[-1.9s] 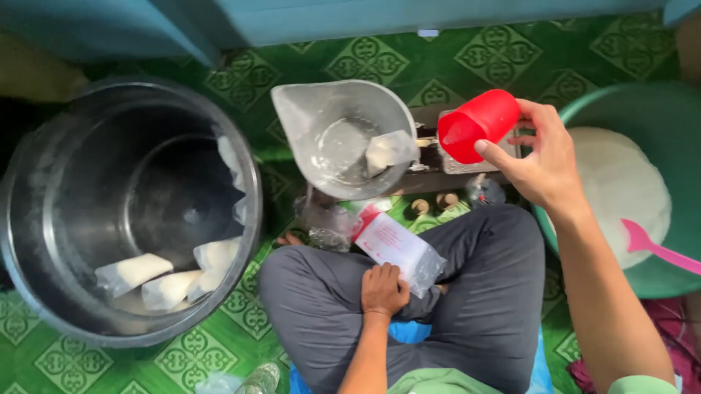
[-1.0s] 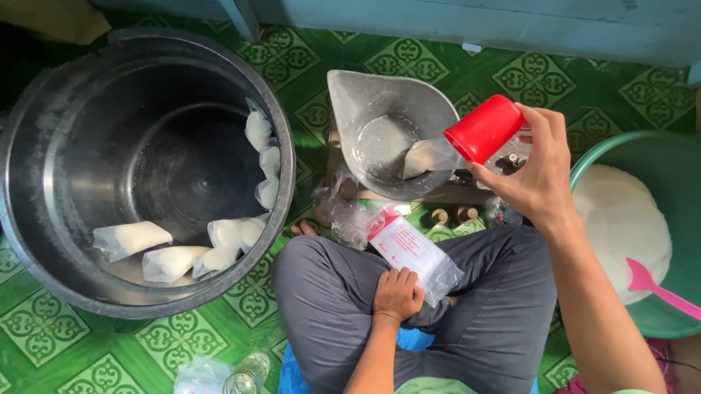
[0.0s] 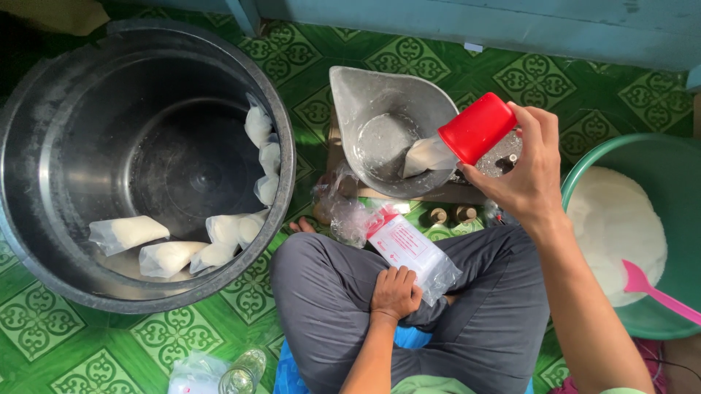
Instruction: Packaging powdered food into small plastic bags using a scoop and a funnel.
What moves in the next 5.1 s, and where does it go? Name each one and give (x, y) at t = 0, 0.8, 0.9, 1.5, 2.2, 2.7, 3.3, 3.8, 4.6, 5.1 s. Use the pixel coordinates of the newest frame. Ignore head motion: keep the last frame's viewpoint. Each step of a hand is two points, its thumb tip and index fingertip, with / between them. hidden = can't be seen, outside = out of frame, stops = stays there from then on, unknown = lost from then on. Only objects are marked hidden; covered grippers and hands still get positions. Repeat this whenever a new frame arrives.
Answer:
red plastic cup: (476, 129) (542, 158) (572, 174) (634, 259) (601, 241) (618, 257) (642, 209) (534, 143) (492, 128) (485, 128)
right hand: (468, 164)/(510, 106) (557, 180)/(566, 151) (586, 196)/(599, 166) (606, 269)/(664, 261) (584, 241)/(614, 245) (622, 268)/(636, 266) (656, 226)/(672, 206) (526, 169)/(571, 128) (481, 165)/(524, 105) (477, 166)/(519, 105)

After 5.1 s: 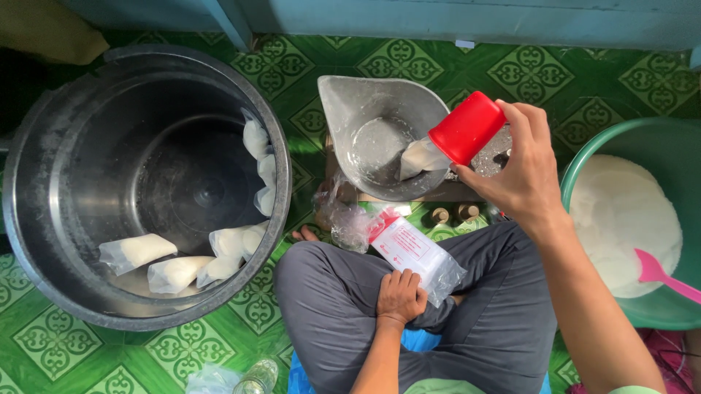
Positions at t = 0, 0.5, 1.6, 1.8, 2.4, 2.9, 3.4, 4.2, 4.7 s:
red plastic cup: (468, 128) (480, 126) (622, 244) (617, 242) (636, 241) (670, 205) (553, 137) (461, 125) (450, 127)
right hand: (464, 166)/(497, 104) (471, 163)/(511, 106) (596, 250)/(639, 250) (584, 246)/(620, 243) (627, 251)/(635, 247) (666, 223)/(681, 205) (544, 167)/(578, 122) (457, 163)/(491, 99) (450, 165)/(481, 103)

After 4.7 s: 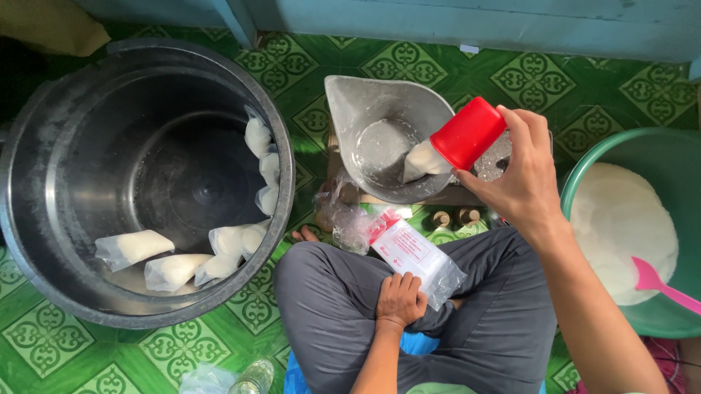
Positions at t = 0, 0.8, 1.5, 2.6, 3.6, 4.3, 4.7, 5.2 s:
red plastic cup: (468, 134) (564, 171) (638, 256) (580, 242) stops
small clear plastic bag of white powder: (425, 160) (425, 160) (425, 160) (425, 160) (518, 176) (453, 291) (404, 288) (383, 287)
left hand: (417, 288)/(415, 283) (425, 294)/(424, 285) (421, 291)/(422, 282) (426, 296)/(424, 286) (422, 295)/(420, 288) (410, 293)/(408, 288) (373, 274)/(402, 269) (364, 263)/(384, 269)
right hand: (463, 170)/(498, 110) (583, 194)/(586, 164) (612, 266)/(673, 258) (525, 211)/(538, 192) (561, 194)/(570, 184) (474, 320)/(474, 312) (413, 318)/(409, 322) (378, 346)/(371, 334)

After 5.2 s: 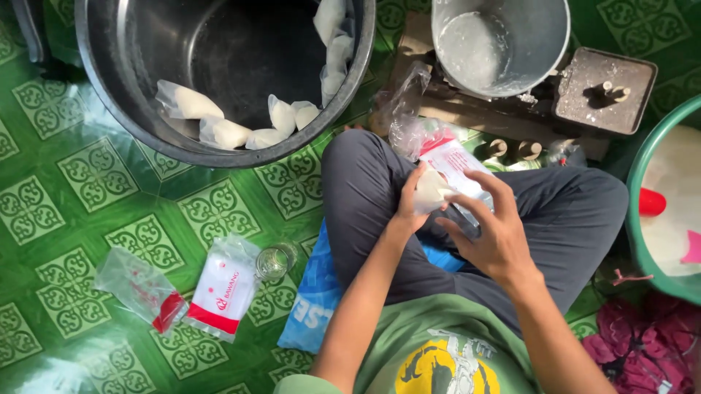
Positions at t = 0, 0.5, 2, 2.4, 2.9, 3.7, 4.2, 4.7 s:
left hand: (422, 160)/(441, 172) (418, 154)/(431, 167) (414, 161)/(423, 156) (414, 160)/(424, 154) (415, 154)/(440, 179) (420, 150)/(435, 173) stops
right hand: (443, 214)/(447, 194) (444, 209)/(444, 210) (437, 195)/(435, 160) (443, 179)/(440, 179) (445, 192)/(437, 182) (452, 179)/(458, 178) (442, 193)/(438, 185) (440, 217)/(440, 213)

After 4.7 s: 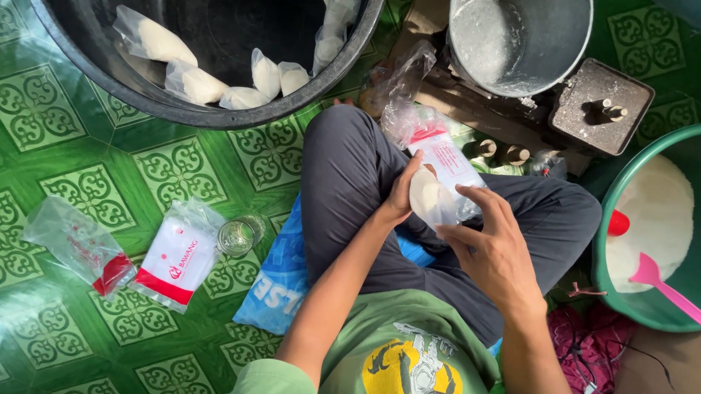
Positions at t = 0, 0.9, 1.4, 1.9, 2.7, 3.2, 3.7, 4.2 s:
small clear plastic bag of white powder: (432, 199) (431, 202) (430, 202) (431, 199) (522, 160) (631, 49) (566, 36) (568, 47)
left hand: (416, 151)/(431, 180) (413, 153)/(431, 177) (414, 153)/(433, 179) (417, 151)/(435, 181) (409, 150)/(447, 176) (410, 150)/(445, 175) (415, 149)/(444, 176) (419, 153)/(450, 179)
right hand: (440, 231)/(442, 227) (447, 217)/(462, 169) (443, 193)/(444, 186) (438, 194)/(443, 174) (566, 151)/(573, 131) outside (607, 17)/(610, 3) (604, 33)/(607, 24)

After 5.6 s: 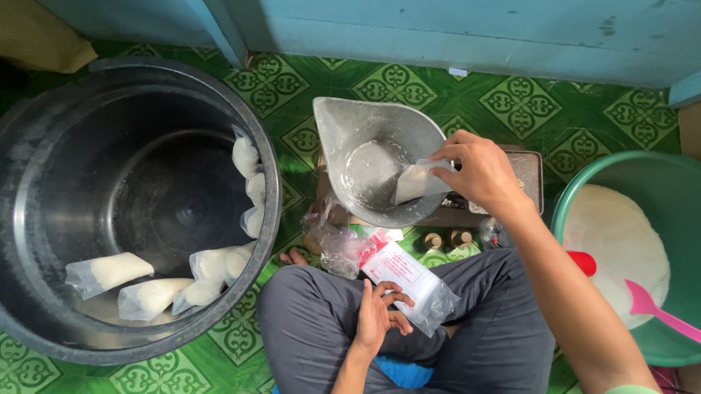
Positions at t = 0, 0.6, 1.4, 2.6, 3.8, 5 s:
red plastic cup: (583, 263) (583, 263) (583, 263) (583, 263) (611, 277) (588, 193)
left hand: (363, 282)/(399, 290) (362, 282)/(398, 289) (364, 282)/(399, 291) (401, 292)/(411, 299) (440, 321)/(435, 332) (433, 323)/(428, 324)
right hand: (437, 173)/(435, 163) (436, 166)/(444, 147) (432, 202)/(435, 196) (536, 238)/(548, 238) (609, 287)/(629, 269) (601, 215)/(623, 167)

